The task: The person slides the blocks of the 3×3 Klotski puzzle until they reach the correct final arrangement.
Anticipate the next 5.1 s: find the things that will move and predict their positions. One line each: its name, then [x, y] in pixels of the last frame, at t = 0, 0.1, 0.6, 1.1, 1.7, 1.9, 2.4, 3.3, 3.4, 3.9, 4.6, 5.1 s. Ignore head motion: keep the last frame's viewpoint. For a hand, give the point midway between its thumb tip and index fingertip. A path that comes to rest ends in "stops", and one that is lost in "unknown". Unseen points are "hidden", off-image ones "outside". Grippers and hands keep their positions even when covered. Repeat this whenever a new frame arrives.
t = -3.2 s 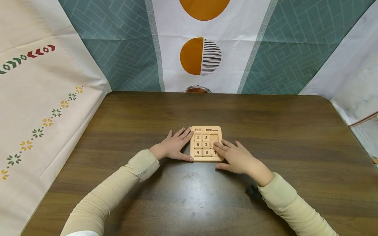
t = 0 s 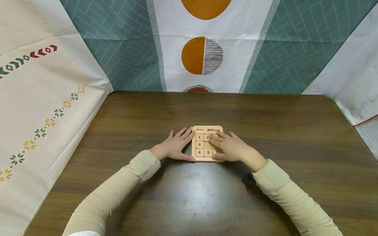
wooden number 8 tile: [209, 153] [209, 153] [209, 153] [209, 153] [208, 148] [208, 145] stops
wooden number 4 tile: [200, 153] [200, 153] [200, 153] [200, 153] [200, 153] [200, 153] [200, 153] [206, 152] [208, 152] hidden hidden hidden

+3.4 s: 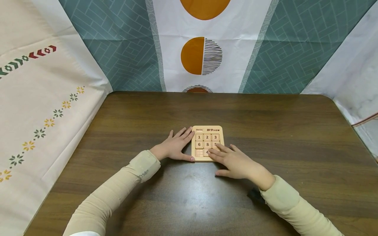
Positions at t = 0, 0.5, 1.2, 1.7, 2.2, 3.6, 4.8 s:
wooden number 8 tile: [208, 144] [208, 144] [208, 144] [208, 144] [208, 144] [200, 145] [199, 145]
wooden number 6 tile: [199, 144] [199, 144] [199, 147] [200, 149] [200, 152] stops

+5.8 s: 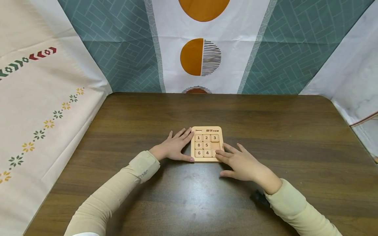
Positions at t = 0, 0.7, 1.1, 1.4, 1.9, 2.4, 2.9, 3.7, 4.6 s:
wooden number 4 tile: [207, 153] [207, 153] [207, 153] [207, 153] [211, 153] [216, 153] hidden hidden hidden
wooden number 6 tile: [199, 153] [199, 153] [199, 153] [199, 153] [199, 153] [199, 153] [199, 153] [199, 153] [207, 153]
wooden number 7 tile: [216, 153] [215, 145] stops

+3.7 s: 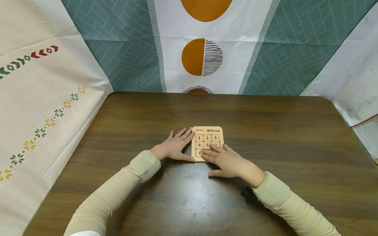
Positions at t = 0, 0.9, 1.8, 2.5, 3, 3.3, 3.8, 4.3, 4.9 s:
wooden number 5 tile: [208, 145] [208, 145] [208, 145] [208, 145] [208, 145] [206, 145] [203, 145] [201, 145] [199, 145]
wooden number 8 tile: [200, 145] [200, 145] [200, 146] [200, 153] stops
wooden number 6 tile: [200, 153] [208, 153] hidden hidden [208, 153] stops
right hand: [202, 165] [209, 163] [200, 157] [200, 165] unknown

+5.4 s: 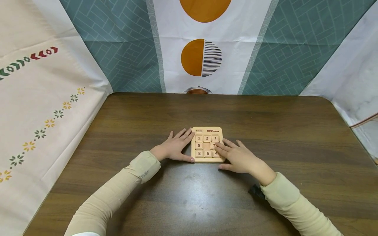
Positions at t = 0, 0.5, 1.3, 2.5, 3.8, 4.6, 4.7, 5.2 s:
wooden number 4 tile: [216, 153] [216, 153] [216, 153] [215, 146] stops
wooden number 6 tile: [208, 153] [208, 153] [208, 153] [208, 153] [216, 153] hidden hidden hidden
right hand: [215, 158] [208, 157] [217, 164] [215, 158] [217, 164] [201, 166] unknown

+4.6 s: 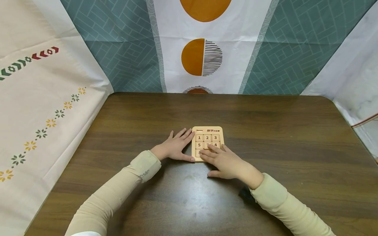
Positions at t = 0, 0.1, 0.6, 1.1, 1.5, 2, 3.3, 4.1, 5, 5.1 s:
wooden number 5 tile: [200, 145] [200, 145] [200, 145] [200, 145] [199, 145] [200, 148] [200, 153] stops
wooden number 8 tile: [200, 153] [201, 153] [207, 153] stops
wooden number 7 tile: [208, 145] [208, 145] [208, 145] [208, 145] [208, 145] [208, 145] [207, 145] [200, 145] stops

